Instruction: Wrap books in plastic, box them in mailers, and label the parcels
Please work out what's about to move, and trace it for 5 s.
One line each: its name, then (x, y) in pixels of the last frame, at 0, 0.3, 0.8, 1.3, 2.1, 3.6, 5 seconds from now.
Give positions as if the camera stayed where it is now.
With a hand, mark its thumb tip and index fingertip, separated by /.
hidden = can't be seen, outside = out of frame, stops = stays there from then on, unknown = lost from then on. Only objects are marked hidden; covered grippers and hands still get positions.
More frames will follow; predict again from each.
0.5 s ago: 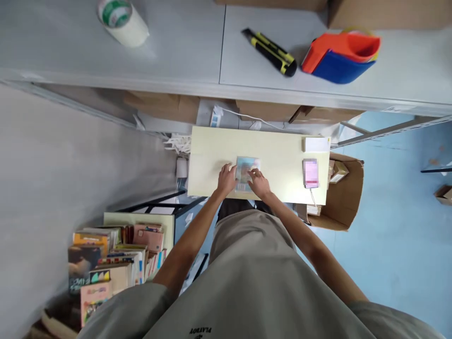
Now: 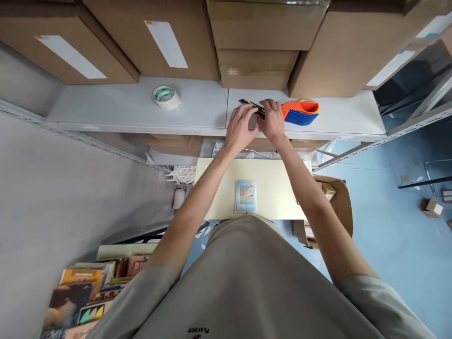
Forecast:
blue book in plastic wrap: (246, 196) (246, 196) (246, 196) (246, 196) (246, 196) (246, 196) (249, 185)
yellow and black utility knife: (254, 108) (255, 110) (257, 195) (240, 191) (240, 194) (249, 107) (253, 109)
left hand: (253, 126)/(259, 112) (239, 148)/(244, 136) (236, 206)/(238, 196) (231, 198)/(236, 185) (233, 198)/(238, 186) (253, 151)/(244, 123) unknown
right hand: (258, 115)/(258, 105) (258, 115)/(258, 110) (256, 198)/(256, 191) (240, 195)/(241, 186) (239, 200)/(239, 190) (252, 115)/(254, 107) (252, 186)/(255, 188)

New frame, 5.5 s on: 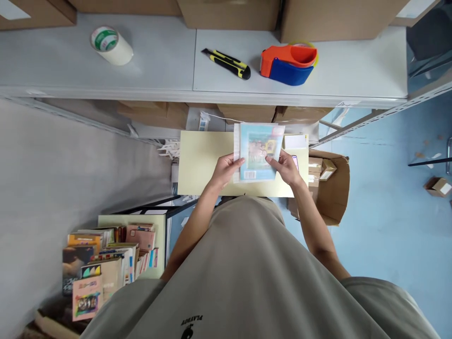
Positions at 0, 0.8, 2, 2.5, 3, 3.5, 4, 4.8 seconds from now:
blue book in plastic wrap: (258, 152) (244, 163) (196, 147) stops
left hand: (248, 158)/(245, 161) (231, 164)/(225, 153) (195, 153)/(195, 151) (180, 163)/(182, 159) (138, 209)/(146, 210) outside outside outside
right hand: (266, 156)/(264, 152) (260, 156)/(259, 167) (198, 162)/(198, 156) (198, 167)/(200, 161) (157, 197)/(159, 184) outside/(86, 317) outside outside

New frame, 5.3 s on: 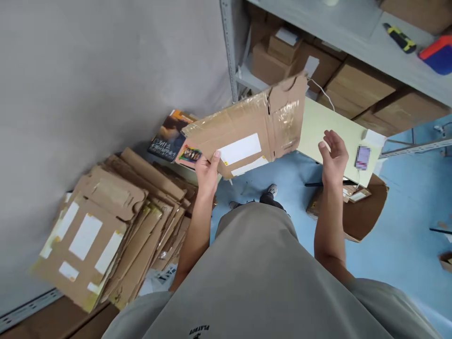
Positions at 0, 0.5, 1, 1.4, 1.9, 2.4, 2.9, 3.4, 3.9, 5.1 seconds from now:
brown cardboard mailer box: (249, 132) (313, 130) (328, 127) (327, 126) (334, 123) (328, 125) (335, 120) (335, 120) (336, 119) (333, 122)
left hand: (219, 151)/(218, 151) (296, 126)/(285, 128) (316, 114)/(305, 118) (310, 120)/(312, 116) (325, 103)/(315, 111) (324, 112)/(313, 114) (319, 111)/(318, 109) (321, 115)/(319, 106) (323, 113)/(320, 112) (317, 115)/(317, 115)
right hand: (319, 145)/(328, 130) (360, 134)/(353, 134) (357, 133)/(352, 138) (349, 130)/(346, 135) (363, 122)/(350, 126) unknown

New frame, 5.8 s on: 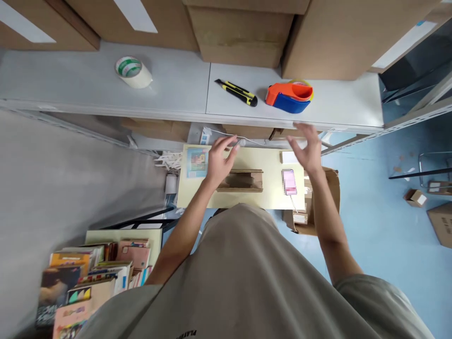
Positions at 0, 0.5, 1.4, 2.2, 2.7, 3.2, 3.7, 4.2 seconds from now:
brown cardboard mailer box: (241, 180) (241, 180) (241, 180) (241, 180) (232, 178) (229, 179) (226, 179) (233, 181)
orange and blue tape dispenser: (290, 96) (286, 110) (229, 191) (229, 191) (225, 180) (223, 181) (222, 183) (240, 183)
left hand: (237, 145)/(238, 137) (270, 149)/(268, 142) (204, 185)/(214, 180) (204, 181)/(208, 186) (224, 177)/(223, 181) unknown
right hand: (288, 138)/(290, 124) (280, 124)/(286, 113) (226, 206)/(237, 196) (217, 199)/(245, 199) (216, 184)/(238, 186) (213, 185)/(237, 186) (213, 187)/(235, 186) (230, 186)/(252, 186)

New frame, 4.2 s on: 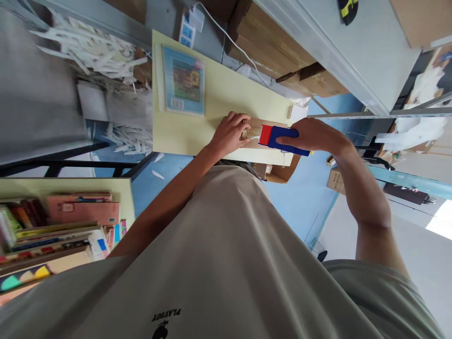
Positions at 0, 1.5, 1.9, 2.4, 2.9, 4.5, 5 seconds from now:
brown cardboard mailer box: (253, 132) (259, 132) (259, 133) (256, 133) (306, 143) (272, 135) (251, 120)
orange and blue tape dispenser: (284, 139) (291, 140) (294, 141) (282, 141) (333, 92) (362, 41) (362, 41)
left hand: (251, 140)/(251, 132) (235, 124)/(233, 126) (236, 125)/(233, 127) (233, 125)/(228, 125) (352, 117)/(355, 97) (241, 129)/(239, 129) (220, 138)/(223, 136)
right hand: (272, 141)/(290, 145) (295, 144)/(297, 143) (298, 145)/(303, 146) (287, 144)/(290, 143) (346, 99)/(345, 96) (284, 139)/(279, 130) (266, 144)/(263, 138)

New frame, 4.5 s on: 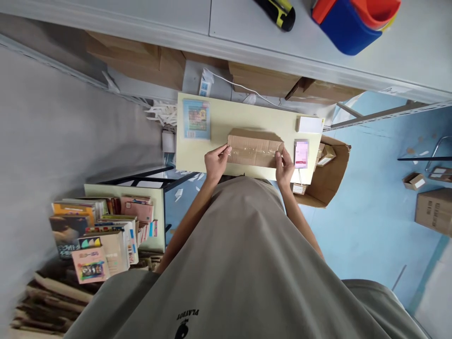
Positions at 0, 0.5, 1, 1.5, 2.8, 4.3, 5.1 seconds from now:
blue book in plastic wrap: (196, 119) (196, 119) (196, 119) (196, 119) (176, 110) (257, 134) (249, 132)
brown cardboard mailer box: (255, 149) (249, 137) (250, 127) (252, 130) (252, 130) (252, 130) (250, 136)
left hand: (229, 146)/(231, 146) (222, 156)/(226, 155) (218, 121)/(221, 122) (217, 127)/(217, 127) unknown
right hand: (277, 152)/(277, 143) (270, 159)/(270, 153) (280, 133)/(280, 129) (278, 133)/(281, 130) (186, 120)/(189, 118) (271, 140)/(271, 122) (266, 149)/(265, 141)

